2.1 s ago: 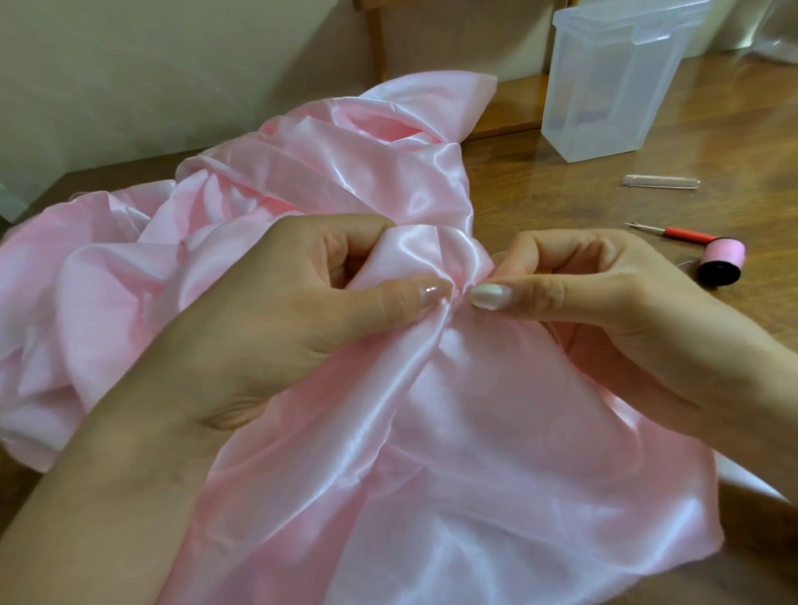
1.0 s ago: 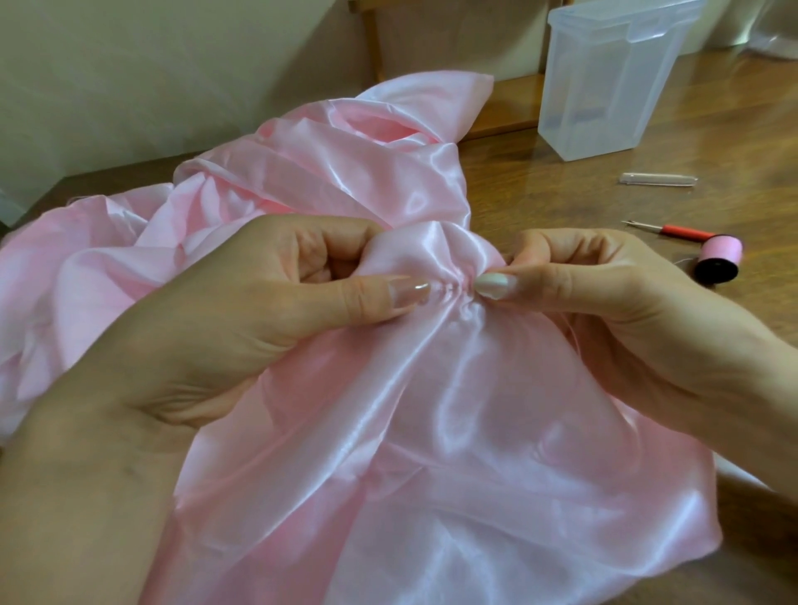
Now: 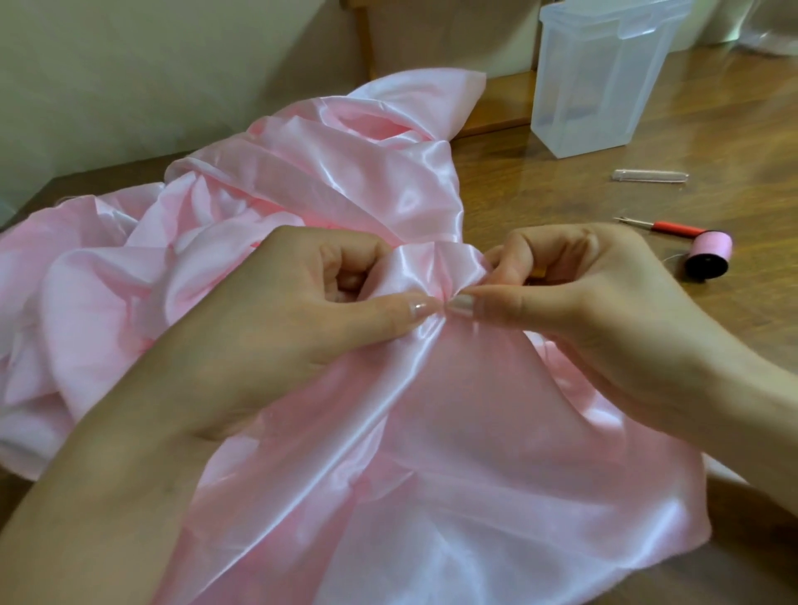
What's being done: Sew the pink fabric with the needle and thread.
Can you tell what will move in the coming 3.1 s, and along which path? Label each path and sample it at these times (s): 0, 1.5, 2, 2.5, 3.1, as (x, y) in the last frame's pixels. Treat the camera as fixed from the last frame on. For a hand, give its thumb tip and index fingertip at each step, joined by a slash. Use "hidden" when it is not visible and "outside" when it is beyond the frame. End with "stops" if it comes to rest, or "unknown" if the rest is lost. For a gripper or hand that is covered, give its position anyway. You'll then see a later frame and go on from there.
left hand: (444, 313)/(436, 306) (409, 298)/(407, 283) (426, 299)/(438, 286) (435, 295)/(431, 288) (409, 301)/(396, 289)
right hand: (441, 335)/(496, 328) (472, 288)/(474, 286) unknown

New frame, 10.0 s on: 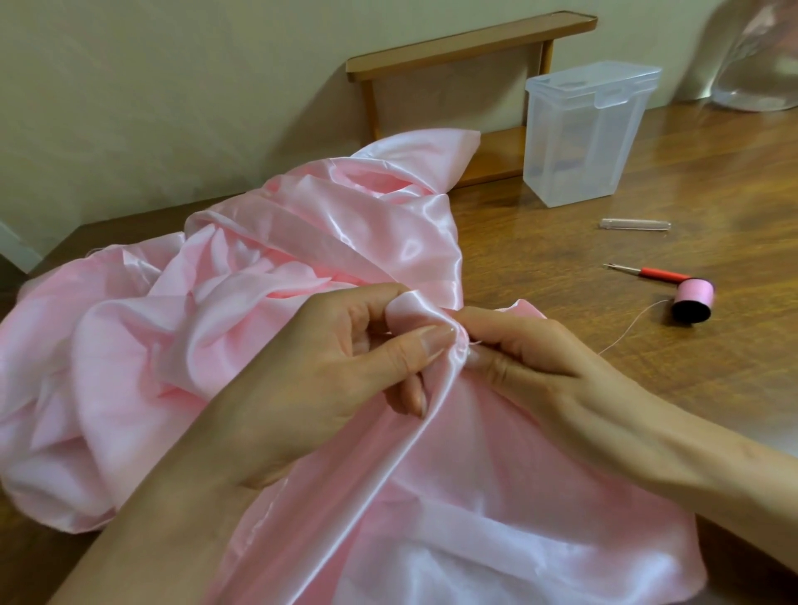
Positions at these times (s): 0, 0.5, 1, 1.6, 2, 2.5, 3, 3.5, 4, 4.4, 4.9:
pink satin fabric: (399, 437) (399, 440) (397, 446) (403, 451) (398, 448) (388, 449) (400, 449) (404, 449) (415, 460) (413, 424) (405, 427)
left hand: (457, 338)/(469, 362) (462, 344)/(468, 355) (459, 347)/(467, 358) (485, 361)/(463, 371) (457, 381)/(466, 370) (469, 371)/(458, 384) (468, 377)/(442, 402) (471, 393)/(452, 404) (483, 363)/(459, 384) (438, 315)/(435, 302) (428, 307)/(421, 311)

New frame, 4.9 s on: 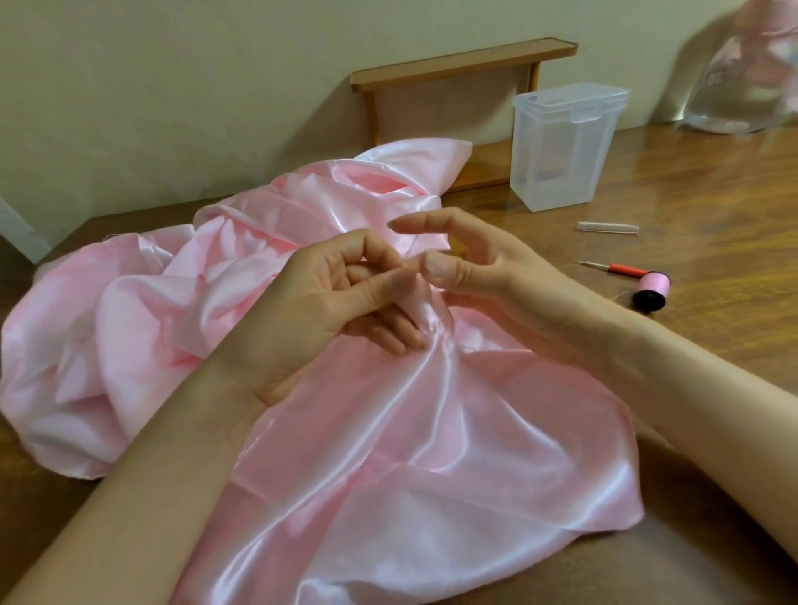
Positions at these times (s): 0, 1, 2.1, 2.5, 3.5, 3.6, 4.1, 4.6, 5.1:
pink satin fabric: (393, 380) (359, 354) (362, 365) (362, 360) (364, 370) stops
sewing needle with thread: hidden (330, 187) (234, 143) (285, 183) hidden hidden hidden hidden (321, 218)
left hand: (414, 276)/(410, 282) (342, 223)/(339, 246) (257, 174)/(254, 198) (292, 194)/(287, 216) (421, 323)/(400, 311) (412, 321)/(392, 311) (366, 289)/(361, 287) (382, 303)/(375, 312) (291, 206)/(294, 215)
right hand: (403, 272)/(392, 248) (452, 267)/(411, 299) (462, 330)/(430, 335) (442, 297)/(428, 304) (455, 297)/(442, 302) (452, 295)/(449, 301) (452, 312)/(442, 307) (460, 294)/(460, 297) (461, 297)/(456, 302)

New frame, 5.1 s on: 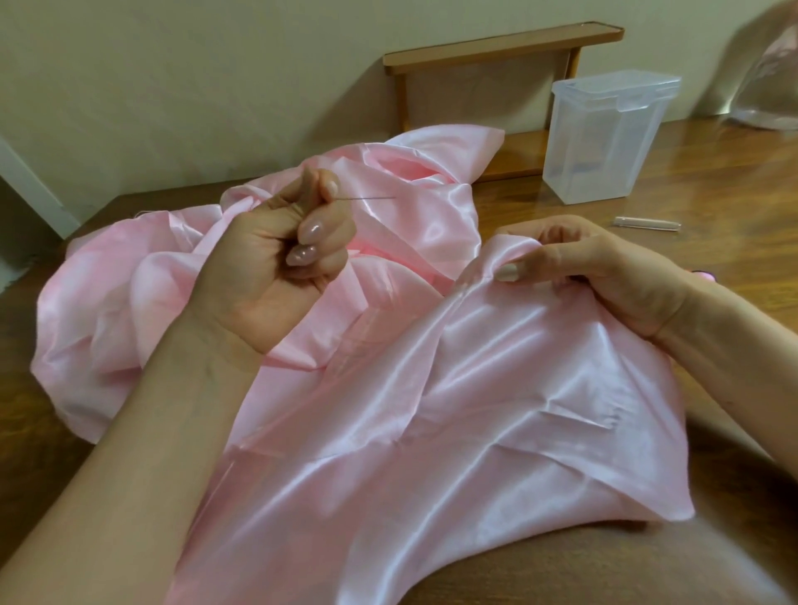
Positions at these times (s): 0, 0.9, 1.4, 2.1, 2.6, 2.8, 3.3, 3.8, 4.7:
pink satin fabric: (399, 359) (397, 350) (394, 338) (394, 351) (395, 353) (394, 362) (398, 361) (392, 367) (382, 357)
sewing needle with thread: (363, 198) (390, 257) (393, 219) hidden hidden hidden (209, 175) (269, 217) (381, 293)
left hand: (332, 186)/(339, 194) (403, 220)/(401, 247) (380, 208)/(364, 229) (389, 260)/(392, 277) (380, 213)/(399, 212) (262, 184)/(289, 172) (204, 217)/(209, 174) (329, 208)/(355, 200) (378, 297)/(374, 292)
right hand: (503, 286)/(499, 292) (500, 288)/(471, 284) (503, 286)/(494, 293) (494, 299)/(472, 287) (504, 298)/(488, 304) (512, 325)/(493, 329) (538, 330)/(509, 324) (521, 320)/(492, 319) (518, 332)/(512, 323)

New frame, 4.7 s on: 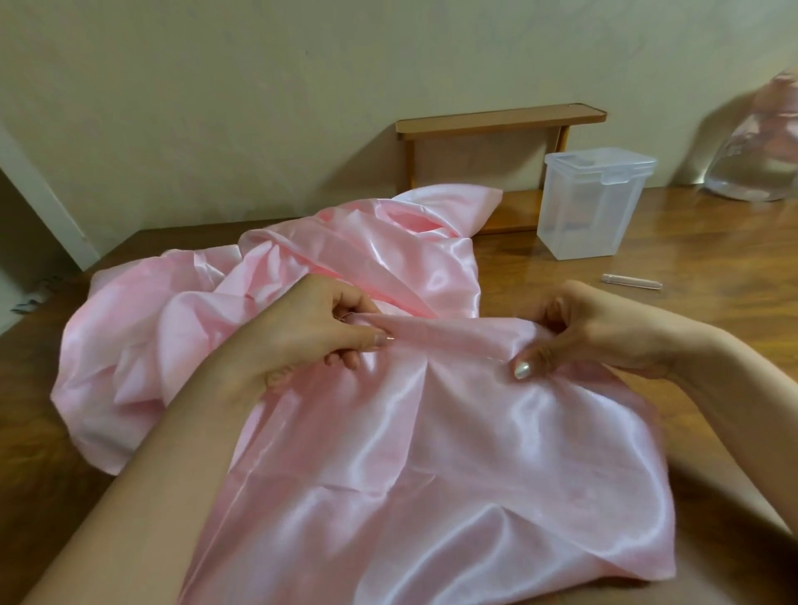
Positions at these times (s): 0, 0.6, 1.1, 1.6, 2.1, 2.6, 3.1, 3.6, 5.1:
pink satin fabric: (389, 399) (368, 380) (371, 379) (378, 386) (376, 385) (377, 374) (373, 372) (360, 369) (363, 373)
sewing needle with thread: (389, 338) hidden hidden (359, 316) hidden hidden hidden hidden hidden
left hand: (386, 341)/(383, 337) (350, 313)/(337, 319) (371, 322)/(368, 309) (363, 315)/(347, 308) (255, 272)/(240, 298) (290, 291)/(291, 298) (272, 270)/(265, 284) (258, 259)/(257, 273) (277, 285)/(281, 281)
right hand: (515, 381)/(509, 373) (560, 352)/(514, 336) (527, 347)/(505, 349) (527, 347)/(502, 337) (524, 345)/(501, 342) (527, 341)/(507, 345) (518, 348)/(523, 350) (516, 358)/(523, 356) (514, 360)/(473, 346)

